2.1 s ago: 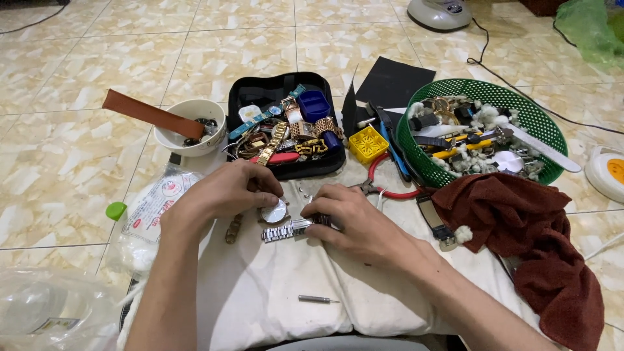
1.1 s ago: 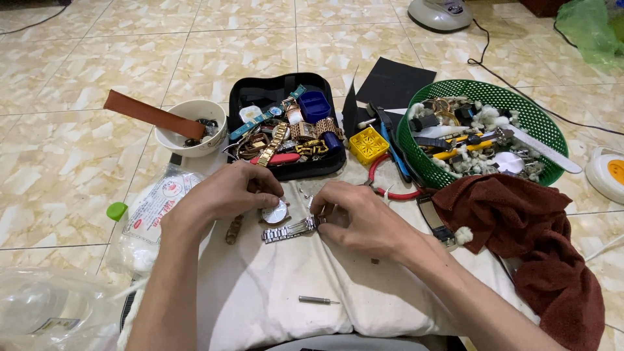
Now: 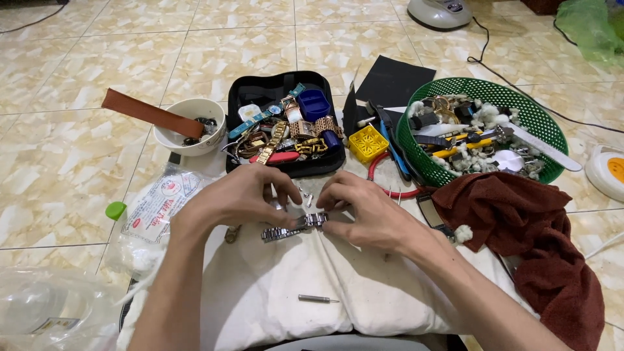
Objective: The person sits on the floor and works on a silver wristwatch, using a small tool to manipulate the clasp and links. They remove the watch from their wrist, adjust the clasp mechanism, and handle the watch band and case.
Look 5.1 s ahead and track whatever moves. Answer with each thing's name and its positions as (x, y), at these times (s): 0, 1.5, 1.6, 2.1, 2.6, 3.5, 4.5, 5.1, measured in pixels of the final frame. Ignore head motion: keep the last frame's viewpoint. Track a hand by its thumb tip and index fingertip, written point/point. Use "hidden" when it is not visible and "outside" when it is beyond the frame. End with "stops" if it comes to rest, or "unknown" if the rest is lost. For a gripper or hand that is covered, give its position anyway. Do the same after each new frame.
round watch case: (277, 206) (274, 210) (273, 210) (270, 183) (267, 184) (275, 201) stops
left hand: (293, 231)/(293, 211) (265, 221)/(268, 199) (267, 231)/(272, 202) (269, 185)/(271, 172) (257, 171)/(268, 168) (278, 182)/(278, 170) (276, 168)/(270, 165) (276, 176)/(273, 175)
right hand: (323, 229)/(323, 210) (333, 214)/(319, 199) (324, 201)/(317, 191) (302, 203)/(303, 199) (316, 194)/(312, 191) (328, 172)/(325, 163) (316, 175)/(317, 175) (312, 177)/(314, 176)

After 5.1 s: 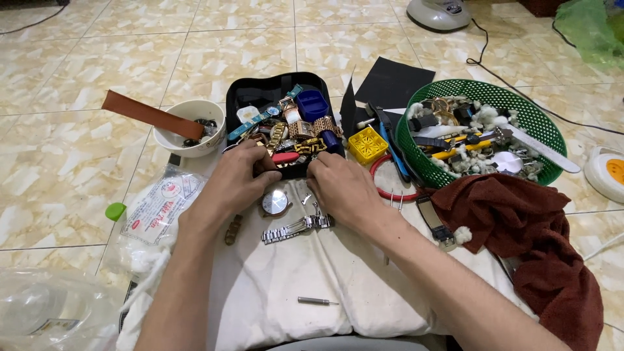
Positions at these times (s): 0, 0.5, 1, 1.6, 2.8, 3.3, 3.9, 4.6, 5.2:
left hand: (275, 177)/(273, 175) (277, 217)/(277, 196) (273, 224)/(272, 195) (286, 191)/(286, 183) (300, 197)/(309, 197) (300, 200)/(307, 196) (308, 186)/(312, 180) (301, 185)/(304, 183) (305, 203)/(306, 201)
right hand: (312, 178)/(313, 177) (312, 180)/(312, 183) (313, 187)/(319, 186) (310, 190)/(311, 192) (315, 198)/(318, 195) (320, 194)/(323, 192) (322, 184)/(321, 184) (316, 230)/(314, 219) (329, 225)/(325, 209)

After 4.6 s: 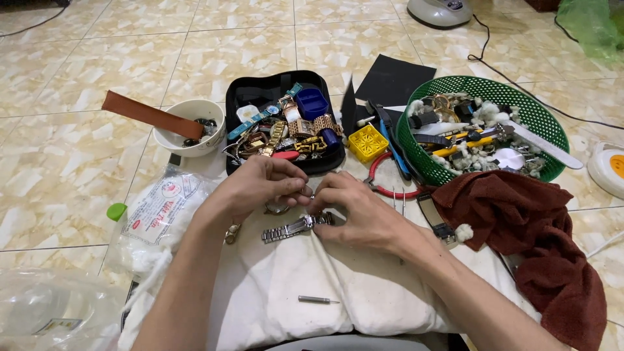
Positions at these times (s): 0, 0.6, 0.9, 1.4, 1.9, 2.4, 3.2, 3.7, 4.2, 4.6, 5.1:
left hand: (300, 185)/(303, 182) (305, 202)/(306, 200) (304, 201)/(307, 200) (300, 195)/(301, 189) (301, 194)/(303, 190) (308, 191)/(310, 180) (311, 200)/(315, 198) (315, 188)/(317, 185) (309, 194)/(310, 186) (309, 197)/(310, 190) (307, 207)/(306, 195)
right hand: (315, 229)/(314, 218) (328, 224)/(324, 208) (328, 217)/(322, 202) (313, 224)/(307, 199) (313, 225)/(312, 202) (319, 224)/(315, 202) (319, 225)/(314, 217) (329, 218)/(321, 207) (326, 215)/(326, 194) (324, 213)/(323, 194) (323, 213)/(320, 193)

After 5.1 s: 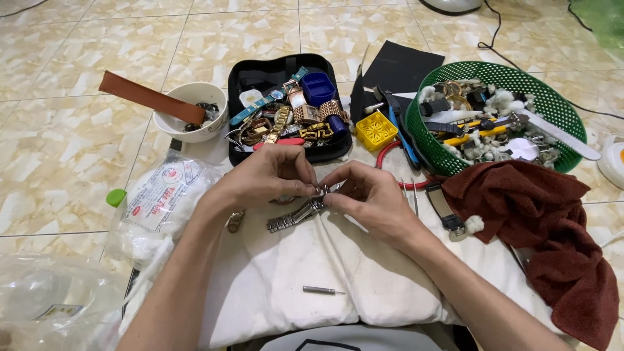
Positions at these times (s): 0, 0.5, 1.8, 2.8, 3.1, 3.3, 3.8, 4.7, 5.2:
small silver end link: (319, 190) (320, 188) hidden (323, 182) (324, 184) (325, 184) (326, 184) (328, 181) (327, 178)
left hand: (311, 197)/(310, 185) (310, 194)/(310, 180) (313, 172)/(308, 162) (317, 182)/(310, 170) (316, 186)/(310, 172) (315, 185)/(310, 172) (319, 187)/(310, 175) (323, 179)/(313, 173) (321, 171)/(319, 167)
right hand: (327, 203)/(325, 183) (325, 204)/(324, 184) (327, 202)/(322, 169) (329, 201)/(323, 171) (329, 200)/(325, 173) (328, 202)/(324, 179) (328, 201)/(327, 176) (331, 197)/(331, 171) (331, 197)/(328, 178)

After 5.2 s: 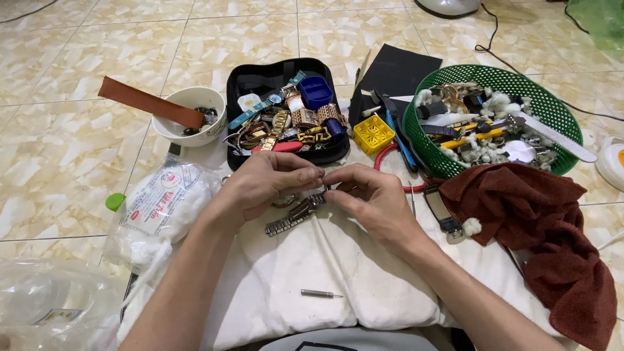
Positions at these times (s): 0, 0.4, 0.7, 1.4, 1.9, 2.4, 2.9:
left hand: (317, 175)/(316, 171) (320, 178)/(317, 171) (324, 179)/(319, 172) (329, 173)/(327, 165) (323, 181)/(325, 171) (314, 180)/(317, 179) (312, 185)/(317, 184)

